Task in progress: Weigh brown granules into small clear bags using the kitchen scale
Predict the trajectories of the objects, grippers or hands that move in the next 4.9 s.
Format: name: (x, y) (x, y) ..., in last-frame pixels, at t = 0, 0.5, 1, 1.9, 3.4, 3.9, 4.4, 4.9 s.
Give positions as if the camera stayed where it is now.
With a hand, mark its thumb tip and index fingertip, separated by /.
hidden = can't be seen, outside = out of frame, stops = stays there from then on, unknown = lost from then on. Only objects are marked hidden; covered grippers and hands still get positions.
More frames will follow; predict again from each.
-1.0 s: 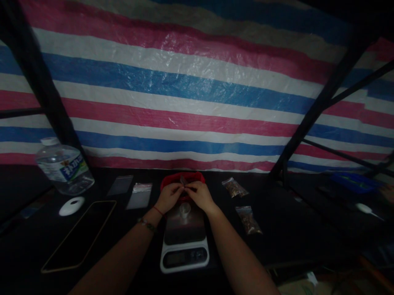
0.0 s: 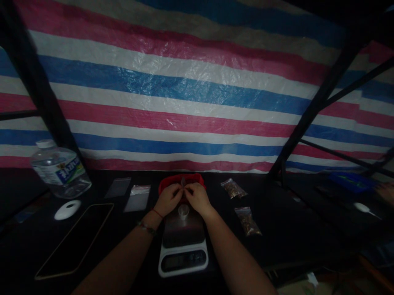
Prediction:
small clear zip bag of brown granules: (183, 184) (183, 182) (184, 186) (182, 182) (186, 185) (189, 182) stops
left hand: (182, 191)/(183, 194) (183, 191)/(185, 192) (182, 189)/(181, 192) (171, 181)/(173, 179) (173, 192)/(180, 189) (176, 189)/(184, 182) (175, 190)/(182, 181) (178, 189)/(182, 179)
right hand: (185, 190)/(182, 191) (186, 188)/(183, 189) (186, 189)/(184, 191) (191, 184)/(191, 176) (196, 182)/(192, 178) (199, 180)/(194, 176) stops

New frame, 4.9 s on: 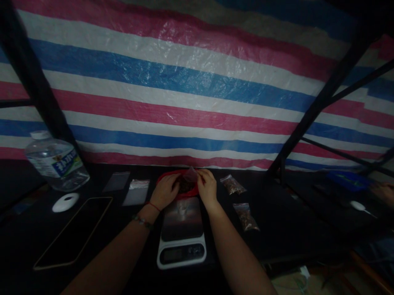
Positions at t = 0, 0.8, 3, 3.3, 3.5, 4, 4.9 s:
small clear zip bag of brown granules: (190, 175) (188, 178) (135, 199) stops
small clear zip bag of brown granules: (230, 184) (230, 184) (227, 180) (212, 175) (198, 171) (179, 179) (182, 180)
left hand: (177, 184)/(181, 175) (181, 178)/(181, 173) (154, 176)/(155, 167) (169, 170)/(170, 163) (174, 175)/(176, 166) (177, 179)/(179, 181) (183, 185)/(184, 187)
right hand: (199, 176)/(194, 171) (190, 177)/(189, 176) (225, 181)/(229, 178) unknown

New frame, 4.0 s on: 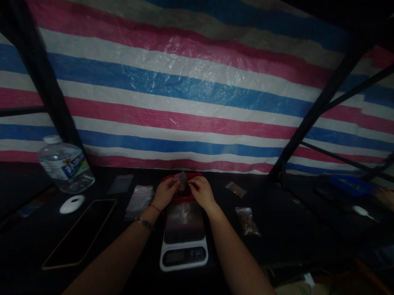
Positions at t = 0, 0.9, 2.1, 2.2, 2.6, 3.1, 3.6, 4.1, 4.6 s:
small clear zip bag of brown granules: (182, 182) (185, 183) (194, 178) (196, 178) (194, 181) (182, 179) stops
left hand: (180, 182)/(181, 184) (186, 187)/(186, 190) (175, 179)/(175, 180) (175, 180)/(176, 181) (173, 183)/(175, 180) (171, 184)/(175, 174) (174, 185)/(175, 175) (179, 185)/(179, 179) (176, 182)/(176, 176)
right hand: (191, 184)/(187, 182) (189, 188)/(187, 191) (201, 178)/(202, 174) (202, 179)/(202, 174) (201, 180)/(198, 174) (189, 174)/(184, 172) (190, 172)/(185, 172) (192, 173)/(187, 171) (193, 175)/(192, 174)

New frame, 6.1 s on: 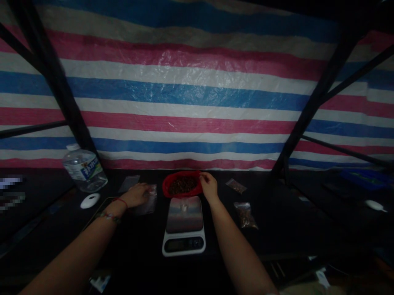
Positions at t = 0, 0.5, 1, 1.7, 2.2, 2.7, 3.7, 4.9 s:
small clear zip bag of brown granules: (246, 216) (246, 216) (246, 216) (245, 216) (209, 178) (183, 179) (184, 183) (183, 183)
left hand: (146, 197)/(152, 194) (145, 190)/(149, 187) (150, 184)/(156, 177) (170, 180)/(173, 176) (169, 185)/(165, 175) (178, 180)/(181, 176) (184, 184)/(187, 185) (184, 186)/(184, 189)
right hand: (202, 177)/(199, 175) (202, 177)/(199, 175) (203, 177)/(199, 174) (239, 214)/(240, 205) (211, 183)/(207, 173) (192, 182)/(186, 167) (185, 188)/(182, 182) (188, 186)/(188, 189)

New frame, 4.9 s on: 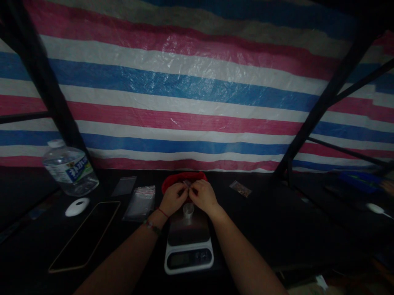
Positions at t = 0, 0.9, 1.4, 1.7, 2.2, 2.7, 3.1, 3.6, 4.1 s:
small clear zip bag of brown granules: (187, 186) (187, 184) (190, 180) (188, 184) (180, 181) (178, 179) (177, 178) (181, 176) (186, 180)
left hand: (187, 189)/(187, 193) (178, 185)/(181, 186) (172, 178)/(173, 180) (171, 178)/(173, 181) (167, 179)/(173, 175) (167, 179)/(173, 174) (168, 179)/(173, 175) (168, 178)/(173, 176) (182, 184)/(181, 181)
right hand: (191, 189)/(191, 193) (196, 183)/(196, 173) (198, 180)/(198, 176) (196, 182)/(196, 177) (186, 174)/(182, 174) (184, 170)/(180, 170) (182, 170)/(179, 170) (189, 168)/(185, 168) (195, 174)/(194, 172)

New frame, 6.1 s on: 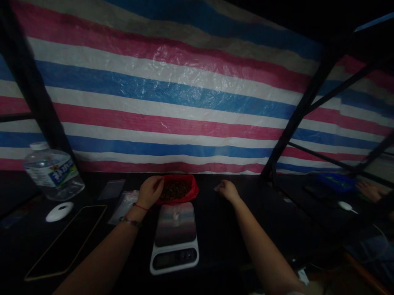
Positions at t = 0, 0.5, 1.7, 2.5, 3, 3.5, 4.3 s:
small clear zip bag of brown granules: (208, 188) (177, 186) (175, 187) (176, 188) (177, 181) (176, 185) (180, 187)
left hand: (163, 181)/(165, 179) (172, 187)/(175, 185) (177, 191)/(178, 193) (165, 187)/(171, 186) (162, 181)/(164, 180) (167, 183)/(169, 183) (155, 202)/(162, 198)

